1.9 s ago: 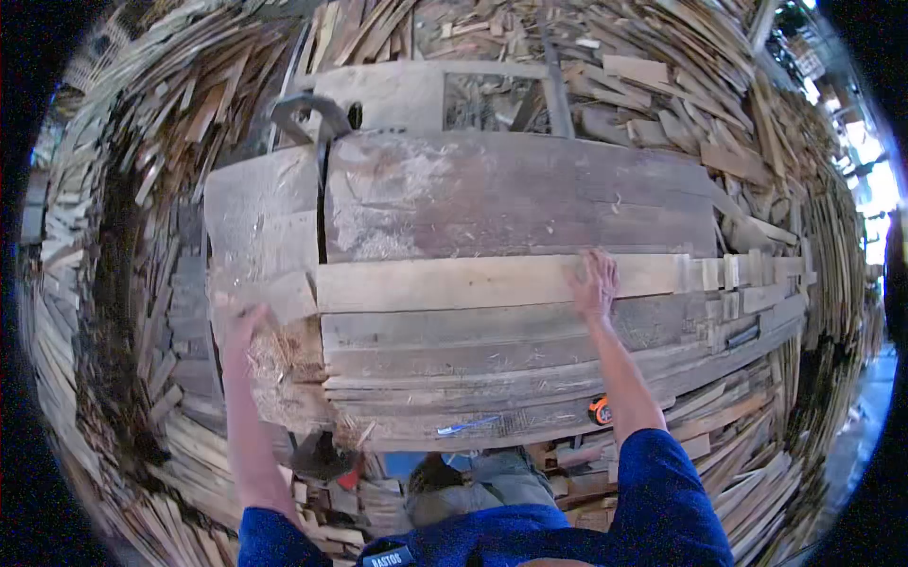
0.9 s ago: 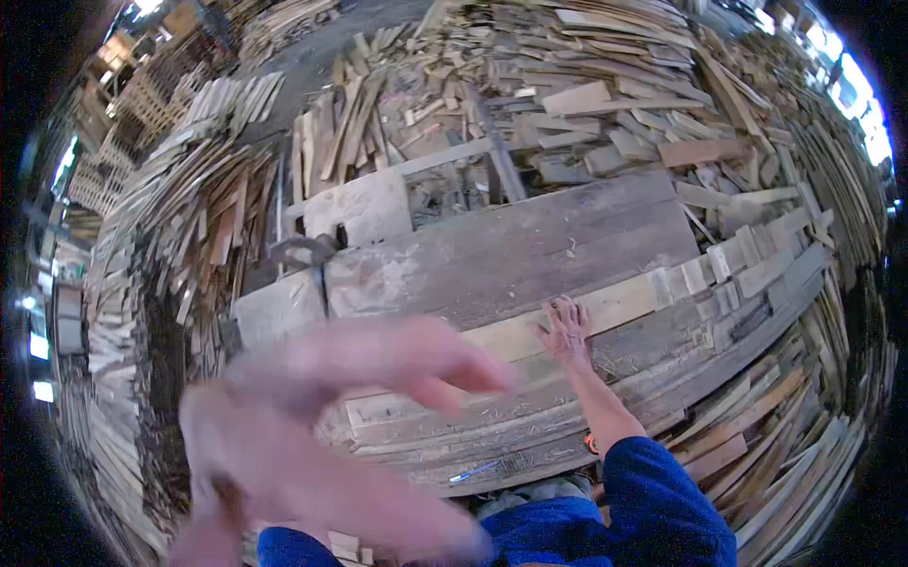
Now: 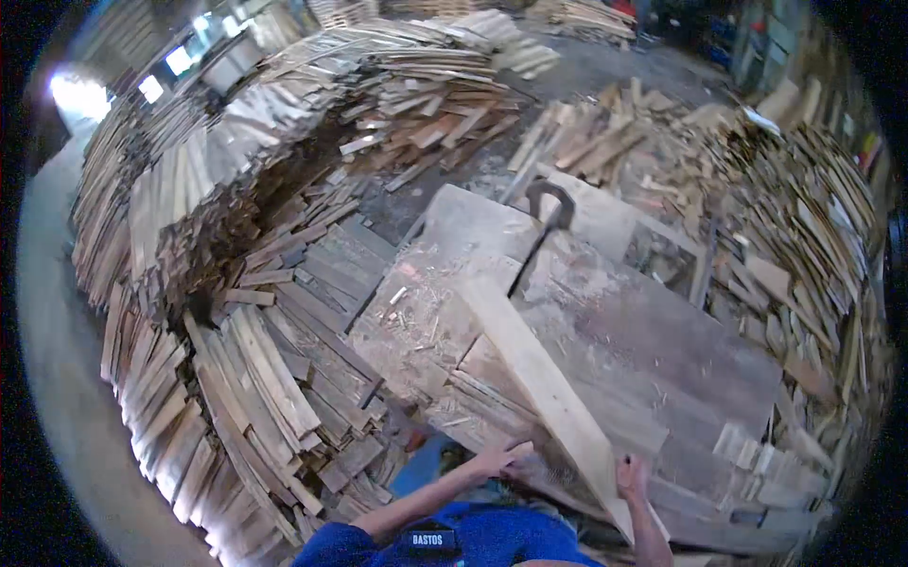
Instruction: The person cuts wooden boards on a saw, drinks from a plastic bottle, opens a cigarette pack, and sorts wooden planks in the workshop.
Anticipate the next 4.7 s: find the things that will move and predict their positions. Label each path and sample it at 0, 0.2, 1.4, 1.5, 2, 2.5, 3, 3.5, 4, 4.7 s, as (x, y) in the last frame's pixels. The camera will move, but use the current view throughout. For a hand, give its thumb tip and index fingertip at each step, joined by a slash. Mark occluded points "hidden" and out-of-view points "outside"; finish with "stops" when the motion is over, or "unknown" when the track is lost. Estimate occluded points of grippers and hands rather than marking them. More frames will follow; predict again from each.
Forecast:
plain pale wooden plank: (550, 397) (527, 410) hidden hidden hidden hidden hidden hidden hidden hidden
pale plank with knots and nail holes: hidden hidden hidden hidden hidden (202, 383) (202, 383) (202, 383) (223, 407) (176, 359)
left hand: (528, 448)/(530, 447) (532, 437)/(542, 440) (184, 185)/(208, 138) (302, 307)/(307, 288) (358, 518)/(359, 523) (301, 431)/(306, 435) (285, 449)/(288, 455) (253, 426)/(258, 427) (246, 415)/(250, 416) (262, 411)/(262, 416)
right hand: (620, 454)/(620, 460) (596, 496)/(604, 494) (562, 114)/(556, 112) (517, 148)/(507, 156) (420, 405)/(427, 398) (460, 388)/(463, 390) (472, 398)/(485, 388) (474, 406)/(487, 386) (460, 399)/(472, 395) (463, 393)/(465, 398)

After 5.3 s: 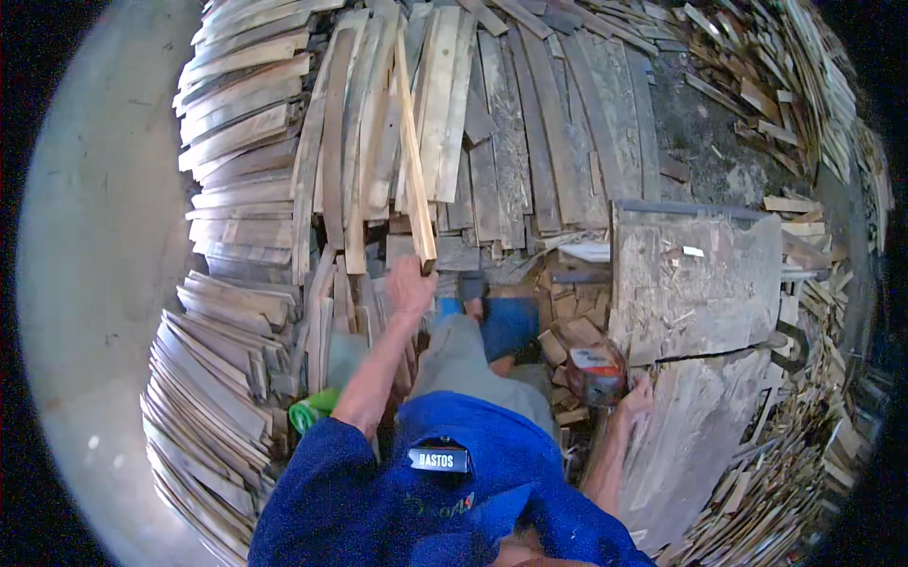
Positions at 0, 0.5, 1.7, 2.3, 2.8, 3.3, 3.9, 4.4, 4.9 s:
pale plank with knots and nail holes: (413, 156) (437, 375) (514, 414) (591, 510) outside outside (683, 565) (694, 529) (696, 486)
left hand: (433, 272)/(419, 267) (467, 411)/(477, 411) (501, 293)/(503, 304) (542, 386)/(544, 373) (581, 559)/(609, 530) (670, 484)/(680, 461) (689, 491)/(699, 473) (686, 484)/(696, 470) (689, 472)/(702, 457)
right hand: (645, 377)/(640, 377) (520, 348)/(519, 339) (534, 502)/(546, 497) (518, 457)/(536, 431) (565, 513)/(610, 496) (623, 524)/(660, 517) (645, 522)/(676, 518) (649, 514)/(671, 509) (647, 506)/(674, 501)

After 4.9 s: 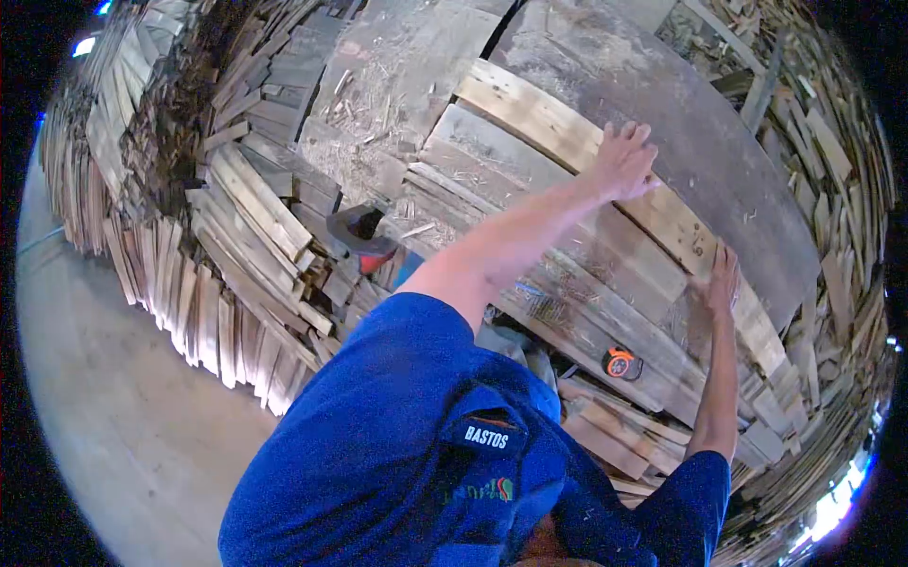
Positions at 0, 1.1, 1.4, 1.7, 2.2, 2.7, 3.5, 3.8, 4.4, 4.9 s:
pale plank with knots and nail holes: (645, 196) (672, 204) (667, 203) (664, 203) (715, 247) (716, 249) (709, 238) (667, 297) (410, 249) (530, 240)
sliding wooden saw table: (631, 213) (669, 207) (663, 202) (654, 201) (701, 242) (697, 243) (657, 225) stops
left hand: (657, 185)/(649, 152) (649, 166)/(643, 133) (648, 166)/(641, 134) (646, 168)/(636, 138) (643, 170)/(636, 146) (644, 166)/(635, 139) (650, 156)/(645, 124) (578, 301)/(585, 287) (423, 362)/(442, 337) (441, 422)/(458, 408)
right hand: (697, 278)/(723, 237) (709, 231)/(727, 230) (704, 229)/(723, 231) (706, 232)/(723, 232) (709, 234)/(730, 235) (710, 232)/(731, 232) (714, 219)/(727, 221) (660, 261)/(666, 257) (486, 427)/(508, 422) (445, 442)/(435, 439)

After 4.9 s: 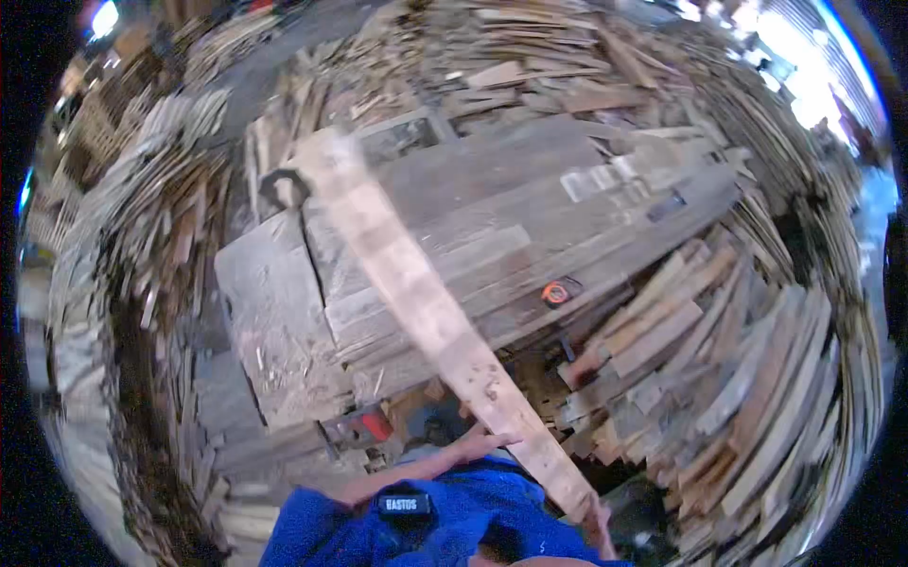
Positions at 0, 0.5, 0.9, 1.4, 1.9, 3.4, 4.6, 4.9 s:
pale plank with knots and nail holes: (440, 326) (468, 116) hidden hidden hidden hidden hidden hidden
left hand: (519, 437)/(520, 423) (461, 126)/(451, 118) (483, 308)/(477, 304) (433, 442)/(426, 432) (498, 472)/(492, 459) (521, 370)/(511, 350) (457, 341)/(435, 323) (459, 335)/(438, 314)
right hand: (595, 494)/(590, 504) (558, 273)/(548, 276) (489, 97)/(479, 112) (600, 483)/(602, 487) (568, 479)/(566, 483) (541, 527)/(533, 530) (578, 493)/(569, 498) (552, 461)/(551, 466)

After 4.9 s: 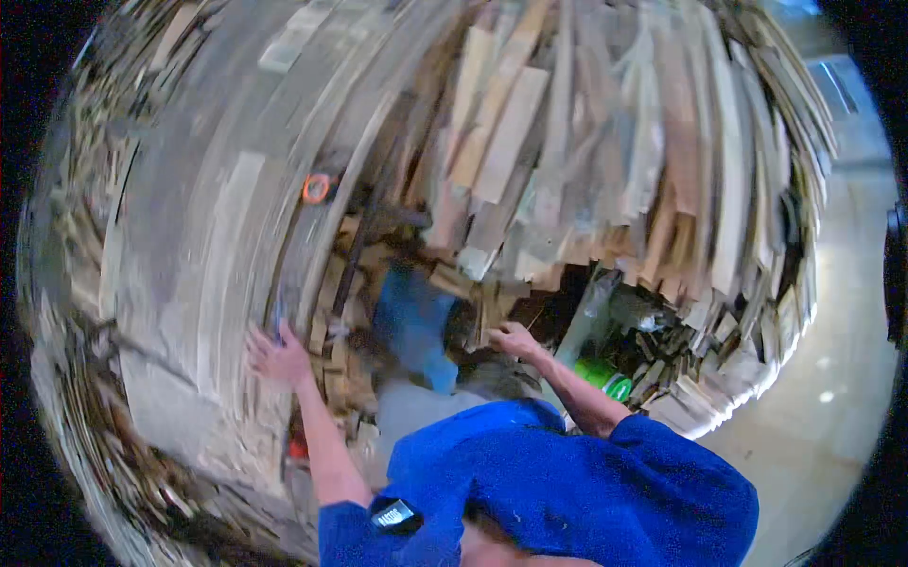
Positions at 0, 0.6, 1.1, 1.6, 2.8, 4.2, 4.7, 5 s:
plastic bottle in a plastic bag: hidden hidden hidden hidden hidden hidden (592, 345) (556, 365)
left hand: (282, 323)/(250, 325) (240, 313)/(216, 316) (240, 313)/(217, 316) (242, 309)/(219, 314) (226, 309)/(202, 315) (235, 343)/(221, 332) (287, 337)/(261, 340) (497, 446)/(485, 438)
right hand: (492, 333)/(496, 334) (391, 327)/(399, 327) (333, 253)/(329, 248) (336, 260)/(334, 258) (445, 362)/(446, 360) (638, 332)/(644, 327) (604, 359)/(614, 354) (561, 374)/(578, 362)

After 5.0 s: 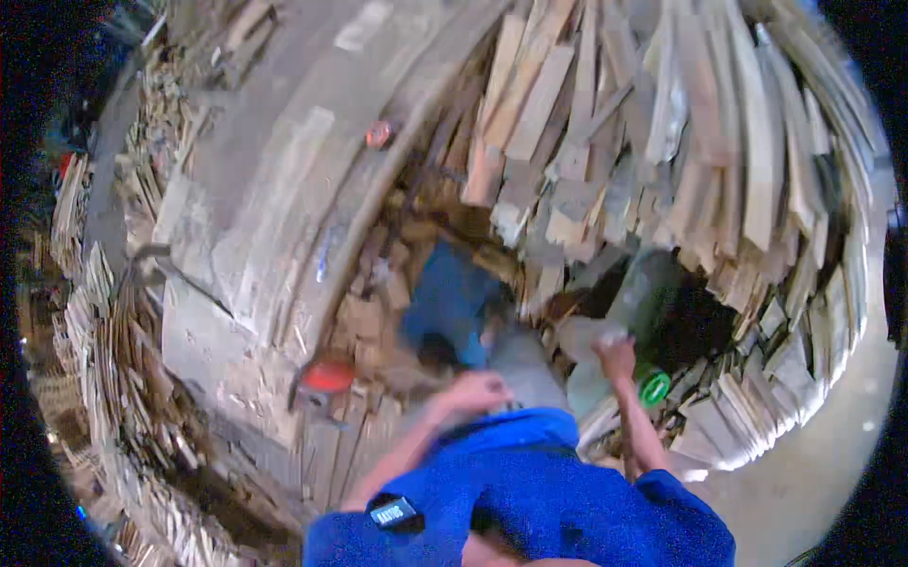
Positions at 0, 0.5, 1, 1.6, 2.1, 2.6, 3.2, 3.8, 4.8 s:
plastic bottle in a plastic bag: (590, 339) (581, 352) (552, 281) (371, 440) (364, 472) (353, 410) (343, 408) (331, 360) (336, 356)
left hand: (513, 399)/(503, 393) (534, 439)/(535, 436) (491, 457)/(491, 454) (335, 559)/(352, 522) (385, 479)/(382, 431) (380, 430)/(354, 385) (276, 394)/(269, 360) (336, 358)/(321, 318) (332, 340)/(337, 323)
right hand: (595, 348)/(614, 338) (588, 356)/(608, 348) (574, 303)/(591, 289) (388, 448)/(377, 393) (342, 502)/(303, 447) (359, 442)/(345, 389) (363, 433)/(334, 374) (337, 387)/(320, 320) (301, 359)/(313, 313)

